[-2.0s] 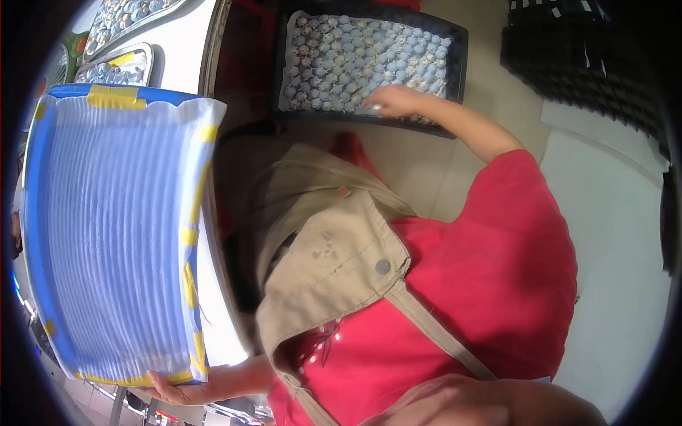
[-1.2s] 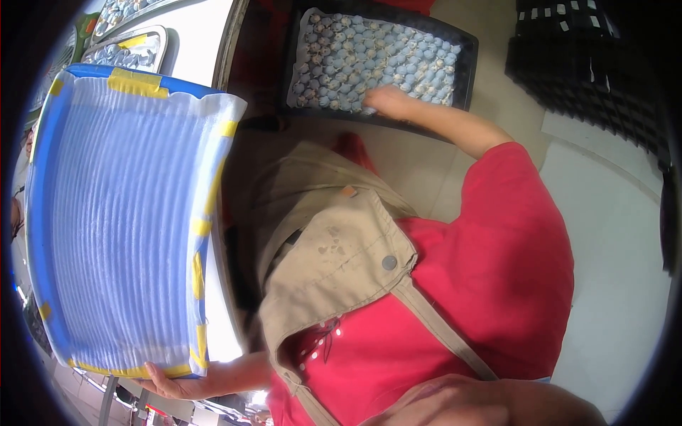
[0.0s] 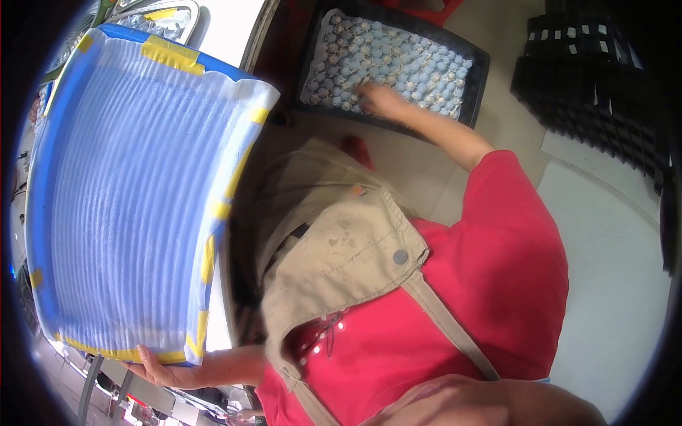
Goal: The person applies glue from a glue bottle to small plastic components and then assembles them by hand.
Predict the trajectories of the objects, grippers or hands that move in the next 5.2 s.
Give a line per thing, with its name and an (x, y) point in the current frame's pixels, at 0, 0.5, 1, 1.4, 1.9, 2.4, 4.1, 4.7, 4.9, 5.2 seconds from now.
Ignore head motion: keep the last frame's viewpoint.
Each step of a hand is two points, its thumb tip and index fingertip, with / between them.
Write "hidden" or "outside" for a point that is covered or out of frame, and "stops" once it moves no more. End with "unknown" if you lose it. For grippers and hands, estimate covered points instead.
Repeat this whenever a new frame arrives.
blue plastic tray with white liner and yellow tape: (136, 196) (131, 201) (128, 219) (127, 216) (127, 225) (127, 225) (126, 227) (125, 238) (121, 252) (101, 352)
left hand: (137, 353)/(116, 349) (136, 358)/(116, 355) (147, 371)/(124, 369) (140, 369)/(120, 363) (147, 373)/(125, 370) (147, 375)/(125, 372) (148, 386)/(127, 377) (152, 383)/(134, 379) (157, 380)/(137, 374) (179, 408)/(169, 398)
right hand: (364, 106)/(357, 92) (359, 100)/(354, 91) (401, 80)/(404, 67) (406, 109)/(417, 87) (408, 109)/(421, 84) (411, 112)/(424, 86) (465, 91)/(465, 77) (437, 88)/(451, 76) (432, 74)/(442, 64) (398, 45)/(399, 32)

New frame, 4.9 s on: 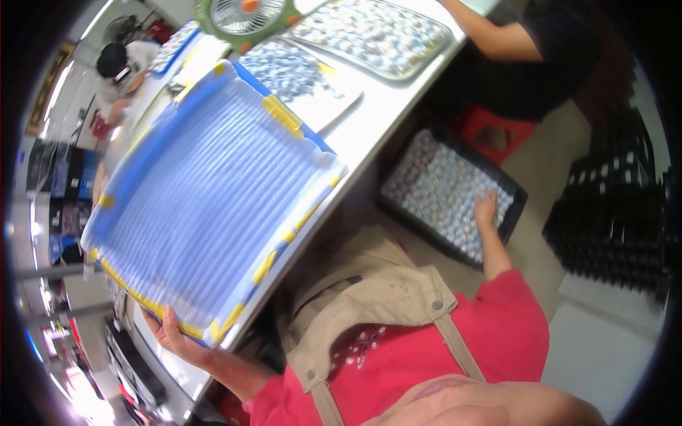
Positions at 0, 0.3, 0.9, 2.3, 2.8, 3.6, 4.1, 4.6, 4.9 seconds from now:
blue plastic tray with white liner and yellow tape: (208, 202) (113, 255) (129, 318) (165, 319) stops
white glue bottle with blue nozzle: hidden (218, 216) (218, 216) (218, 216) (218, 216) (218, 216) (218, 216) (234, 206) (231, 208)
small doll head with pale blue hair: hidden hidden hidden (130, 218) (141, 210) (164, 197) (153, 240) (175, 314) (188, 273)
small doll head with pale blue hair: hidden hidden hidden (151, 132) (155, 147) (166, 175) (168, 203) stops
left hand: (165, 309)/(143, 294) (151, 351)/(143, 340) (161, 364)/(157, 361) (136, 225)/(128, 219) (143, 211)/(141, 206) (165, 199)/(163, 191) (157, 241)/(152, 234) (176, 311)/(170, 308) (189, 278)/(180, 267)
right hand: (478, 196)/(488, 189) (460, 165)/(464, 156) (383, 108)/(375, 100) (162, 124)/(164, 122) (157, 122)/(156, 118) (171, 180)/(169, 178) (218, 188)/(207, 182) (247, 211)/(237, 192) (245, 212)/(239, 194)

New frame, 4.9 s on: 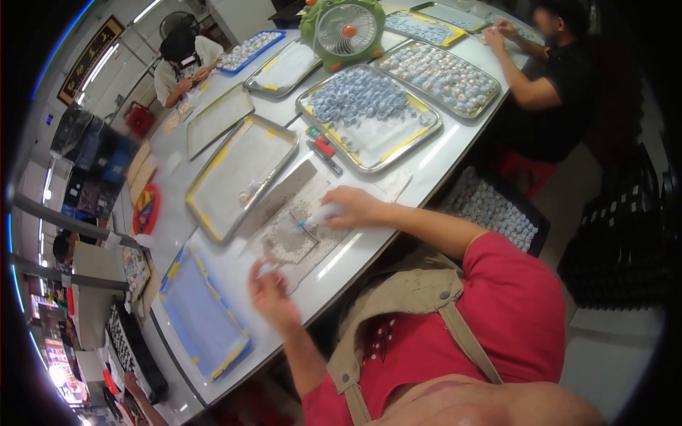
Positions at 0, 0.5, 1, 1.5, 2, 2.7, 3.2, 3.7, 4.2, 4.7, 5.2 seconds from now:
white glue bottle with blue nozzle: (324, 214) (340, 198) (352, 205) (358, 219) (360, 235) (354, 244) (353, 240) (356, 239) (329, 209) (326, 219) (326, 219)
small doll head with pale blue hair: (265, 269) (316, 252) (323, 259) (330, 264) (335, 271) (336, 272) (333, 271) (335, 270) (328, 270) (330, 265) (346, 251)
left hand: (266, 274)/(256, 262) (322, 258)/(307, 243) (328, 262)/(318, 249) (336, 267)/(326, 253) (343, 275)/(327, 260) (346, 277)/(330, 261) (339, 277)/(328, 264) (339, 275)/(330, 263) (332, 275)/(322, 262) (334, 270)/(323, 257) (349, 260)/(340, 244)
right hand: (333, 221)/(328, 204) (350, 205)/(350, 191) (364, 210)/(364, 196) (372, 218)/(370, 205) (369, 242)/(370, 218) (358, 253)/(361, 230) (357, 248)/(360, 226) (358, 247)/(362, 225) (334, 200)/(337, 195) (349, 134)/(343, 127) (358, 220)/(350, 209)

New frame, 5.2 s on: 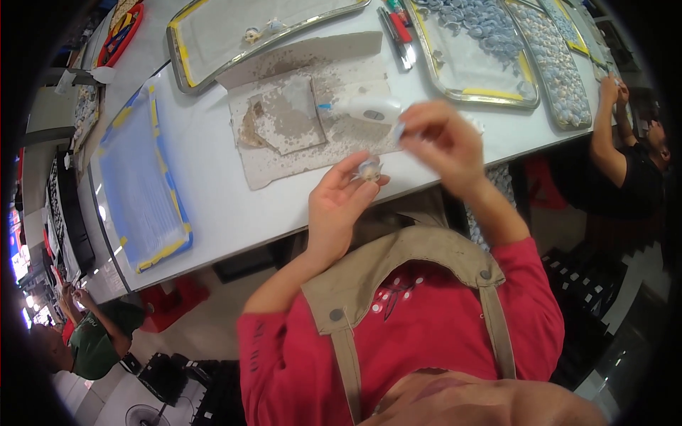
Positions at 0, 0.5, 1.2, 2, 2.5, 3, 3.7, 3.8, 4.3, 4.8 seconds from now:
small doll head with pale blue hair: (370, 169) (363, 185) (360, 188) (357, 180) (350, 181) (364, 182) (372, 208) (371, 211) (374, 214) (377, 215)
small pale blue plastic hair piece: (399, 132) (368, 181) (364, 186) (355, 176) (348, 176) (360, 178) (372, 204) (372, 207) (375, 214) (377, 215)
left hand: (371, 185)/(364, 154) (362, 195)/(359, 163) (363, 197)/(363, 167) (352, 183)/(348, 157) (344, 181)/(340, 154) (360, 185)/(355, 154) (372, 223)/(365, 181) (374, 226)/(367, 184) (374, 228)/(376, 199) (374, 233)/(366, 206)
right hand: (410, 141)/(411, 124) (379, 199)/(384, 182) (381, 195)/(378, 189) (375, 194)/(378, 182) (504, 27)/(499, 4) (371, 188)/(360, 150) (378, 223)/(358, 174) (376, 229)/(355, 177) (379, 221)/(361, 190) (382, 225)/(380, 202)

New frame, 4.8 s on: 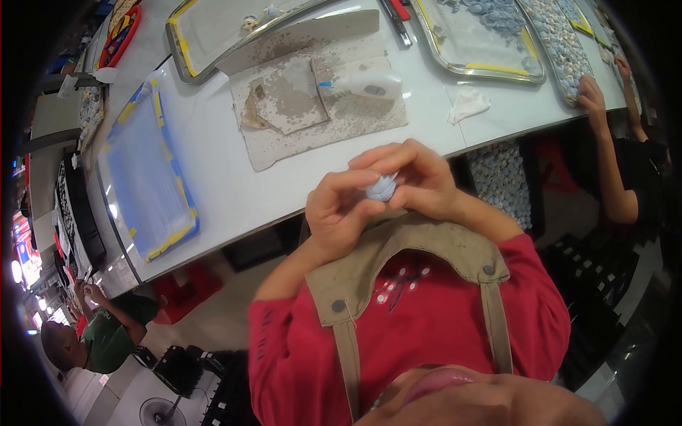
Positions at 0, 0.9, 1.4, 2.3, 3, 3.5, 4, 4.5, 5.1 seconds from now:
white glue bottle with blue nozzle: (370, 85) (370, 85) (368, 86) (403, 82) (438, 158) (426, 160) (432, 155) (428, 119) (357, 84)
small doll head with pale blue hair: (380, 189) (177, 186) (175, 194) (173, 207) stops
small doll head with pale blue hair: (249, 23) (249, 23) (239, 24) (340, 156) (356, 168) (355, 170) (356, 165) (347, 161) (346, 148)
small pale blue plastic hair piece: (382, 189) (175, 186) hidden hidden hidden hidden hidden hidden hidden
left hand: (379, 207)/(369, 179) (186, 188)/(172, 180) (247, 28)/(243, 21) (341, 161)/(339, 135) (367, 179)/(355, 150) (368, 182)/(358, 154) (362, 177)/(354, 150) (351, 170)/(347, 146) (348, 158)/(346, 132)
right hand: (387, 200)/(383, 174) (386, 98)/(390, 83) (372, 100)/(379, 69) (401, 93)/(407, 75) (426, 162)/(444, 138) (408, 165)/(433, 142) (416, 158)/(437, 137) (412, 120)/(425, 102) (446, 34)/(438, 13)

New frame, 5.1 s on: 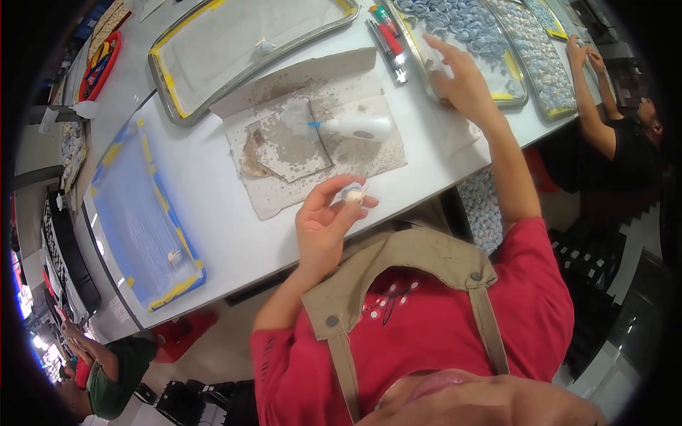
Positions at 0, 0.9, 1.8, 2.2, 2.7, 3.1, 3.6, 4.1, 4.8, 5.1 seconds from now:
small doll head with pale blue hair: (354, 195) (372, 206) (379, 224) (382, 233) (380, 246) (240, 218) hidden hidden (195, 381) (195, 381)
small doll head with pale blue hair: (263, 46) (263, 46) (263, 46) (263, 46) (263, 46) (263, 46) (263, 46) (244, 31) (441, 417) (433, 412)
small pale blue plastic hair piece: hidden (376, 203) (378, 219) (381, 231) (384, 237) (240, 218) hidden hidden hidden hidden
left hand: (356, 205)/(351, 177) (374, 212)/(365, 182) (378, 231)/(376, 202) (377, 242)/(382, 216) (377, 248)/(381, 229) (249, 232)/(236, 217) (233, 68)/(240, 51) (243, 32)/(249, 23) outside outside
right hand: (438, 67)/(430, 46) (388, 215)/(389, 198) (392, 223)/(384, 189) (390, 243)/(368, 212) (390, 253)/(371, 225) (376, 192)/(367, 170) (383, 128)/(385, 109) (377, 134)/(381, 105) (381, 126)/(380, 106) (380, 123)/(380, 105)

